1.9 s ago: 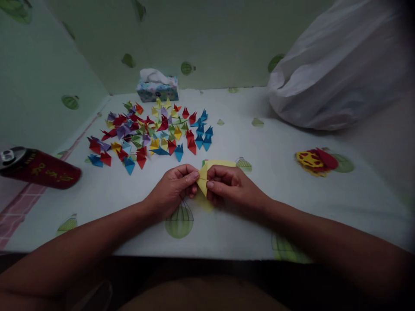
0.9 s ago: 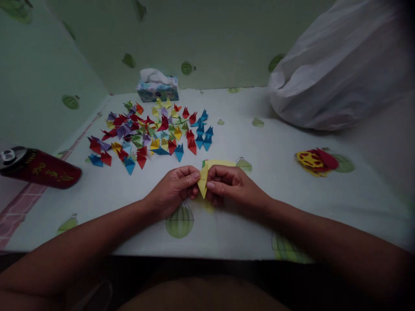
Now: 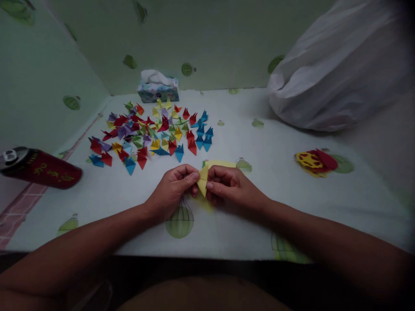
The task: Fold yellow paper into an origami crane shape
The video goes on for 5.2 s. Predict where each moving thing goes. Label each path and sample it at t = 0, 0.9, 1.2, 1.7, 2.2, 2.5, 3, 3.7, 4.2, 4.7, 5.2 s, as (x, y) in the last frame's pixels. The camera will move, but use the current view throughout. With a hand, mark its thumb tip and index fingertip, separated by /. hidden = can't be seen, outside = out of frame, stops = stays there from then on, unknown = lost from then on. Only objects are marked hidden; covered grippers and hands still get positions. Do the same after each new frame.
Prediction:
folded yellow origami paper: (203, 183) (206, 182) (206, 182) (205, 184) (205, 184) (205, 184) (204, 182) (205, 182) (204, 179) stops
left hand: (202, 174)/(199, 179) (208, 185)/(204, 180) (207, 185)/(204, 181) (206, 184)/(204, 181) (207, 185)/(204, 182) (206, 183)/(204, 181) (206, 183)/(203, 184) (207, 184)/(204, 184) (206, 183)/(204, 185) (201, 173)/(197, 167) (203, 178)/(200, 176)
right hand: (201, 186)/(207, 188) (208, 184)/(212, 191) (207, 185)/(212, 191) (208, 183)/(211, 190) (207, 183)/(212, 190) (208, 182)/(210, 190) (205, 185)/(210, 188) (206, 186)/(210, 188) (203, 187)/(210, 188) (205, 177)/(211, 182) (208, 180)/(208, 182)

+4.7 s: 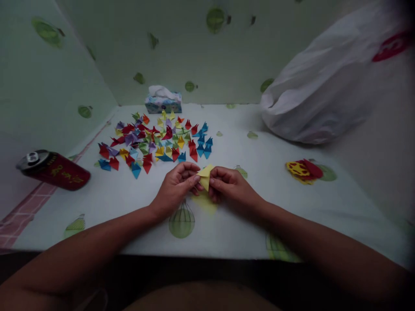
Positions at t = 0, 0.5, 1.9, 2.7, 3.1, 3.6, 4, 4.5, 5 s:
left hand: (203, 177)/(199, 171) (205, 181)/(201, 179) (199, 184)/(203, 167) (197, 177)/(198, 180) (197, 179)/(199, 169) (197, 169)/(198, 174) (198, 170)/(198, 177) (199, 174)/(197, 181) (198, 173)/(195, 180)
right hand: (206, 180)/(212, 185) (209, 183)/(209, 185) (207, 175)/(204, 178) (209, 180)/(204, 177) (212, 173)/(205, 177) (200, 178)/(199, 186) (204, 178)/(195, 176) (202, 178)/(196, 172) (207, 177)/(197, 170)

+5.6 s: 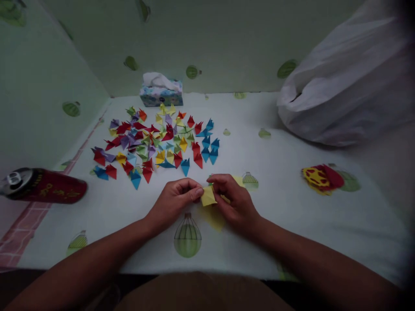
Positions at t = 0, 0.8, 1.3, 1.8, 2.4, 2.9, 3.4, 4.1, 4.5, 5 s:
folded yellow origami paper: (208, 196) (205, 183) (204, 186) (203, 187) (204, 188) (205, 188) (205, 190) (206, 190) (206, 189) (206, 186)
left hand: (205, 190)/(203, 194) (204, 190)/(198, 189) (203, 187)/(201, 183) (204, 189)/(198, 188) (201, 188)/(197, 187) (202, 188)/(197, 188) (201, 189)/(197, 189) (207, 193)/(199, 198) (203, 188)/(199, 195) (202, 188)/(200, 192)
right hand: (215, 193)/(208, 184) (211, 188)/(214, 187) (212, 188)/(211, 193) (210, 188)/(210, 195) (211, 188)/(209, 196) (212, 188)/(212, 199) (212, 190)/(213, 198) (211, 187)/(217, 196) (210, 189)/(217, 197) (210, 188)/(213, 193)

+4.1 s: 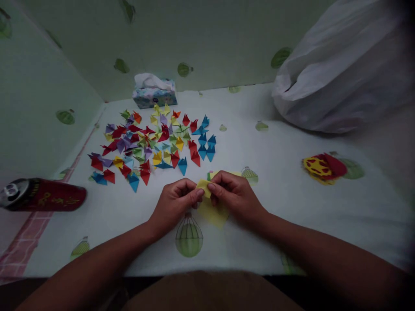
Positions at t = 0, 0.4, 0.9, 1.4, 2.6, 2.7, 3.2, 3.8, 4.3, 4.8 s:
left hand: (205, 191)/(198, 197) (200, 187)/(197, 193) (199, 186)/(198, 190) (200, 185)/(197, 192) (202, 189)/(196, 191) (203, 190)/(195, 191) (206, 193)/(201, 199) (202, 189)/(197, 194) (203, 187)/(194, 188) (202, 189)/(196, 184)
right hand: (208, 185)/(215, 193) (207, 186)/(215, 194) (207, 186)/(211, 190) (210, 182)/(210, 190) (206, 186)/(210, 191) (205, 188)/(212, 195) (205, 191)/(211, 199) (202, 194)/(211, 202) (207, 186)/(209, 185) (206, 190)/(206, 187)

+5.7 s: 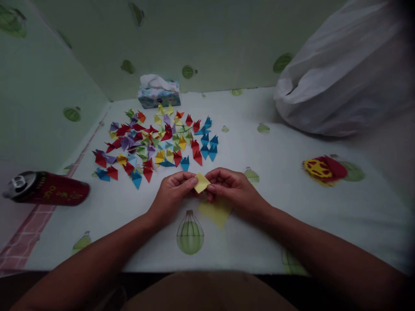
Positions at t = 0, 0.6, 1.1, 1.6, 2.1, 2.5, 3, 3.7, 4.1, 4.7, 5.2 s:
left hand: (199, 179)/(200, 182) (199, 180)/(201, 183) (200, 180)/(200, 183) (201, 181)/(201, 183) (201, 181)/(200, 185) (202, 182)/(202, 184) (205, 186)/(204, 182) (205, 187)/(203, 183) (202, 183)/(203, 183) (203, 185)/(204, 185) (203, 189)/(204, 191)
right hand: (206, 188)/(205, 183) (207, 187)/(207, 184) (206, 187)/(208, 185) (204, 193)/(208, 188) (205, 193)/(207, 190) (205, 192)/(208, 191) (210, 183)/(210, 187) (208, 184)/(212, 185) (209, 186)/(210, 182) (213, 182)/(216, 188) (212, 185)/(216, 190)

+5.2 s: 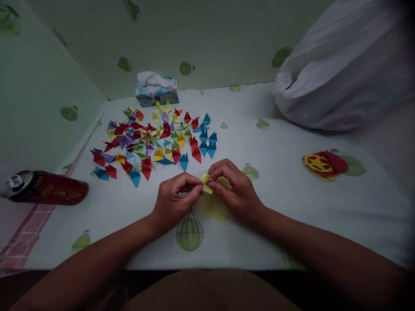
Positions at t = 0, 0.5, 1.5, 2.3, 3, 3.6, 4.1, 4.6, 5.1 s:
folded yellow origami paper: (207, 184) (205, 187) (202, 186) (206, 193) (207, 187) (205, 187) (203, 182) (204, 180) (200, 181)
left hand: (202, 186)/(203, 188) (200, 186)/(200, 189) (203, 183)/(201, 187) (208, 191)/(206, 195) (199, 179)/(203, 177) (206, 191)/(206, 186) (203, 185)/(198, 182) (197, 183)/(199, 182) (201, 181)/(194, 175)
right hand: (210, 182)/(215, 186) (207, 183)/(212, 186) (205, 183)/(208, 188) (205, 186)/(213, 192) (207, 178)/(215, 187) (205, 181)/(213, 190) (208, 185)/(211, 182) (210, 186)/(213, 184) (208, 178)/(208, 179)

